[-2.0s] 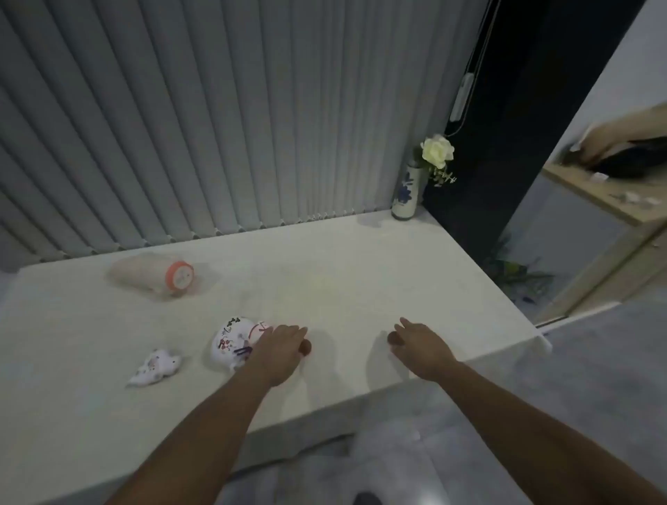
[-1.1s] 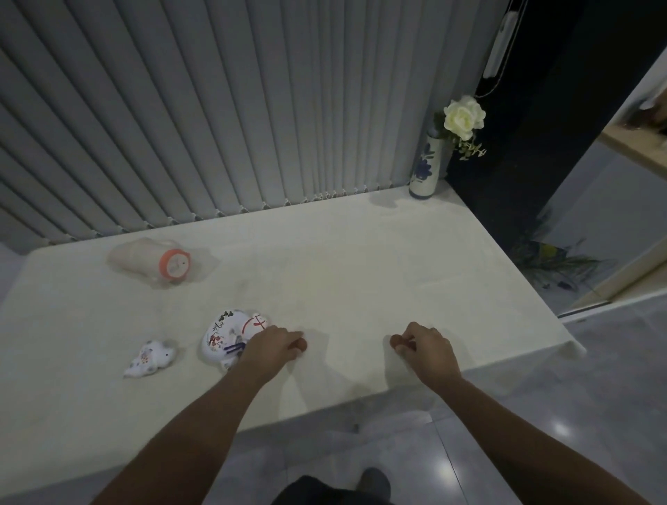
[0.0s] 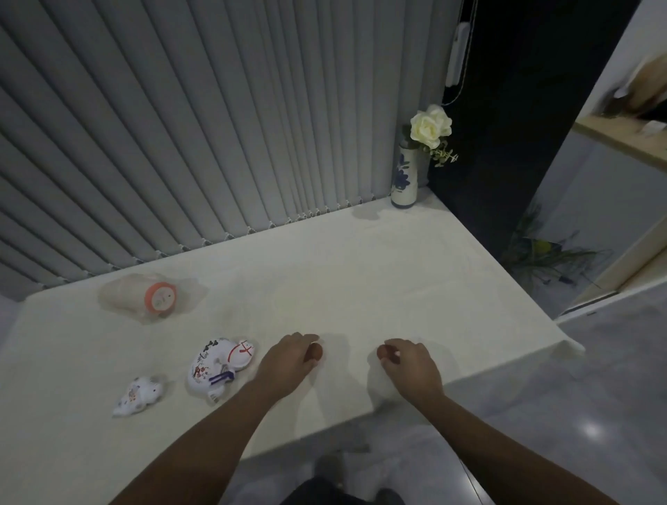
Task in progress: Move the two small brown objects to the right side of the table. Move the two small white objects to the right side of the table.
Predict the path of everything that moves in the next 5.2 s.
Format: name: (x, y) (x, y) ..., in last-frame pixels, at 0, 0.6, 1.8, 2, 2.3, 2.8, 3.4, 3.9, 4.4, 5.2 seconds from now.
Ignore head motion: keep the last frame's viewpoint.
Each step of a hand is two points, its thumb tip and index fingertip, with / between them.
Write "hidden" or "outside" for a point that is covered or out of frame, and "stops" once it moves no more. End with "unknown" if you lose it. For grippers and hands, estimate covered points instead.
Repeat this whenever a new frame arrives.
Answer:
small brown wooden figurine: (315, 352) (353, 301) (372, 279) stops
small brown wooden figurine: (385, 353) (396, 306) (391, 284) stops
small white ceramic figurine: (139, 396) (139, 396) (139, 396) (139, 396) (139, 396) (139, 396) (139, 396) (144, 393) (150, 391) (155, 385)
white ceramic cat with red markings and purple ribbon: (219, 367) (219, 367) (219, 367) (219, 367) (219, 367) (219, 367) (219, 367) (213, 367) (217, 360) (199, 357)
left hand: (314, 359)/(316, 338) (354, 306)/(354, 297) (364, 279)/(373, 265) (364, 281)/(374, 265) (363, 285)/(368, 261) (324, 303)/(325, 283) (209, 377)/(213, 359) (151, 410)/(148, 382) (132, 416)/(140, 378) (140, 407)/(144, 381)
right hand: (386, 356)/(382, 352) (394, 309)/(393, 300) (395, 290)/(391, 279) (394, 288)/(391, 279) (390, 285)/(396, 270) (382, 295)/(382, 277) (279, 353)/(279, 331) (203, 382)/(229, 362) (197, 360)/(234, 344) (174, 373)/(220, 326)

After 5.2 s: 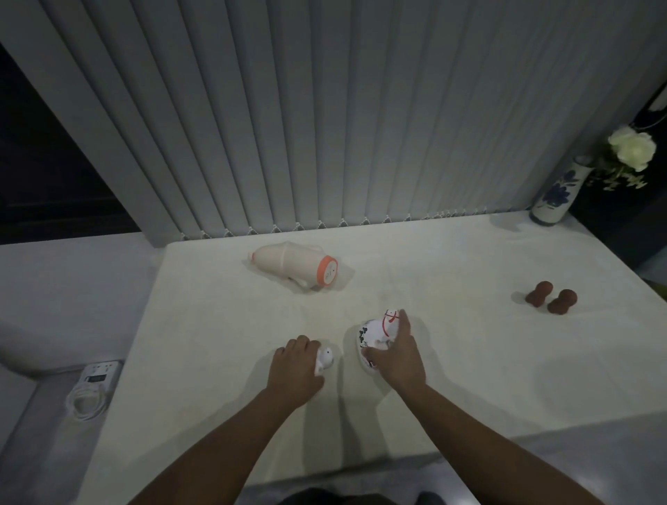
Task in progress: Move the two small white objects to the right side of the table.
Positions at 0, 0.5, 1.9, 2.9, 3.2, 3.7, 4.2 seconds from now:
small white ceramic figurine: (324, 358) (319, 349) (306, 364) (395, 308) (437, 285) (455, 268) (458, 266)
white ceramic cat with red markings and purple ribbon: (377, 338) (367, 338) (365, 342) (439, 302) (475, 288) (482, 283) (478, 280)
left hand: (319, 378)/(316, 352) (329, 366)/(319, 335) (303, 377)/(301, 344) (404, 307)/(390, 300) (446, 281)/(433, 277) (463, 268)/(453, 260) (466, 262)/(456, 261)
right hand: (361, 350)/(402, 312) (368, 361)/(374, 308) (364, 342)/(365, 329) (448, 294)/(447, 296) (486, 278)/(485, 279) (495, 272)/(491, 269) (493, 267)/(489, 267)

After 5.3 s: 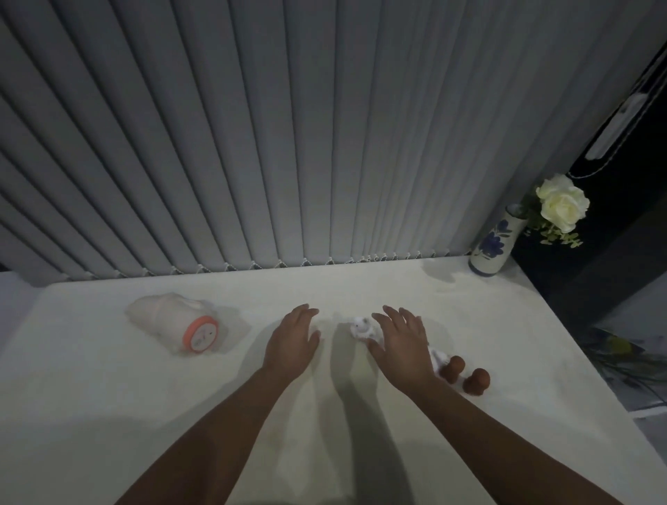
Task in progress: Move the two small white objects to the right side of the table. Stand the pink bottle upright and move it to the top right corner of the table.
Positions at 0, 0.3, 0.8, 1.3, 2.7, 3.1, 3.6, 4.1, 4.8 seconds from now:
pink doll-shaped bottle: (174, 321) (174, 321) (174, 321) (167, 319) (167, 337) (161, 344) (139, 355) (146, 354) (252, 316)
left hand: (316, 331)/(315, 310) (241, 331)/(241, 313) (153, 338)/(147, 324) (142, 314)/(126, 306) (146, 307)/(131, 300) (141, 324)/(133, 301) (124, 343)/(117, 328) (129, 371)/(126, 335) (239, 331)/(243, 292)
right hand: (370, 339)/(375, 321) (310, 340)/(316, 317) (205, 333)/(216, 310) (161, 316)/(194, 294) (157, 343)/(192, 309) (151, 368)/(172, 332) (123, 382)/(165, 339) (151, 372)/(166, 335) (256, 340)/(269, 311)

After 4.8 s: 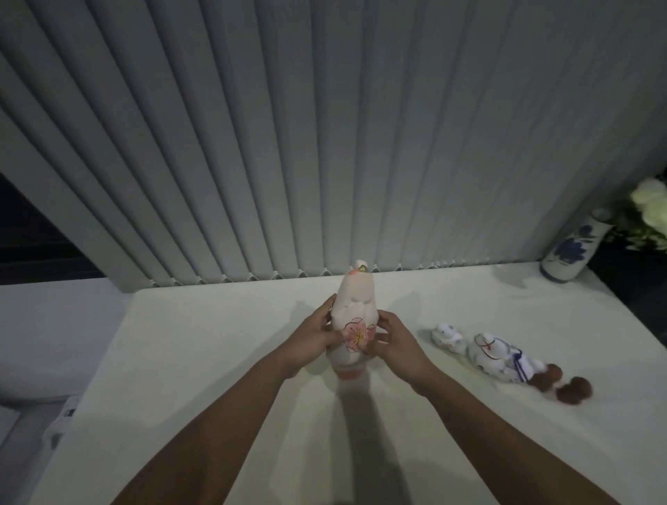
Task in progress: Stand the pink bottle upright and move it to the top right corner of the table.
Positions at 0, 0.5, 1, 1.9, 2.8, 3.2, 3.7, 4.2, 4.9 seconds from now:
pink doll-shaped bottle: (354, 321) (403, 295) (406, 297) (405, 297) (495, 247) (553, 252) (542, 248) stops
left hand: (349, 335)/(357, 297) (392, 312)/(408, 275) (410, 316)/(400, 274) (399, 322)/(396, 284) (493, 271)/(490, 230) (562, 277)/(545, 240) (553, 271)/(534, 242) (543, 264)/(534, 235) (538, 266)/(519, 236)
right hand: (361, 345)/(367, 316) (408, 322)/(418, 294) (410, 320)/(424, 300) (411, 317)/(414, 288) (502, 268)/(516, 229) (569, 275)/(577, 232) (559, 267)/(556, 234) (550, 257)/(558, 227) (556, 268)/(564, 247)

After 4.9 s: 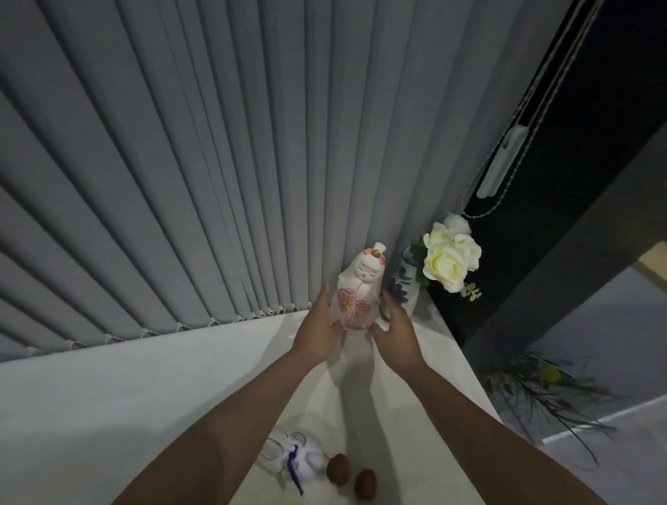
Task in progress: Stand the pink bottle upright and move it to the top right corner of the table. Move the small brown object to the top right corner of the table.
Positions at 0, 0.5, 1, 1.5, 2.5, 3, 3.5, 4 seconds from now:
small brown wooden figurine: (338, 470) (338, 470) (339, 468) (350, 460) (421, 392) (422, 366) stops
small brown wooden figurine: (366, 484) (366, 484) (365, 480) (388, 470) (462, 389) (448, 357) (440, 355) (439, 355)
left hand: (344, 321)/(329, 283) (343, 456)/(355, 419) (325, 484)/(335, 466) (352, 477)/(346, 467) (430, 406)/(422, 397) (428, 371)/(420, 365) (432, 369)/(427, 360) (435, 375)/(426, 358)
right hand: (361, 323)/(379, 292) (378, 427)/(370, 392) (364, 486)/(367, 452) (390, 486)/(389, 474) (467, 399)/(459, 381) (453, 367)/(446, 357) (446, 362)/(437, 350) (449, 359)/(434, 347)

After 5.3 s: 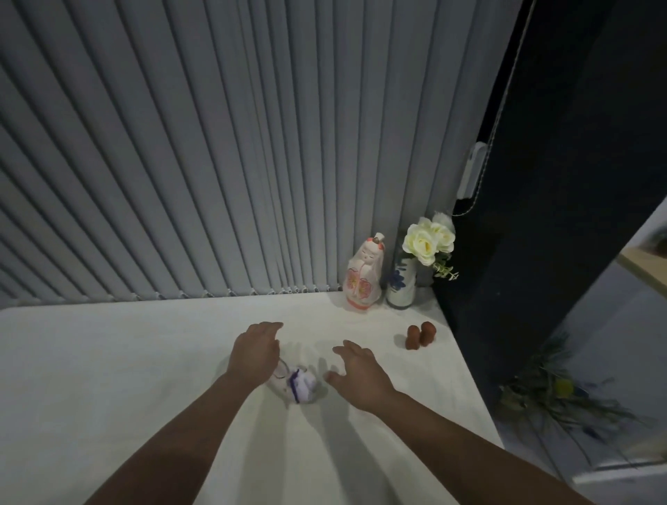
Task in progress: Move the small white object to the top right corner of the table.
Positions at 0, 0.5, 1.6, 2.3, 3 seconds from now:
small white ceramic figurine: hidden (259, 359) (267, 352) (323, 318) (334, 312)
white ceramic cat with red markings and purple ribbon: (294, 381) (283, 368) (297, 366) (356, 328) (361, 325)
left hand: (273, 343)/(280, 324) (241, 372)/(254, 342) (260, 351)/(264, 340) (317, 318)/(321, 306) (327, 311)/(336, 301)
right hand: (326, 371)/(335, 344) (272, 378)/(286, 363) (289, 358)/(290, 351) (352, 317)/(357, 306) (358, 313)/(362, 302)

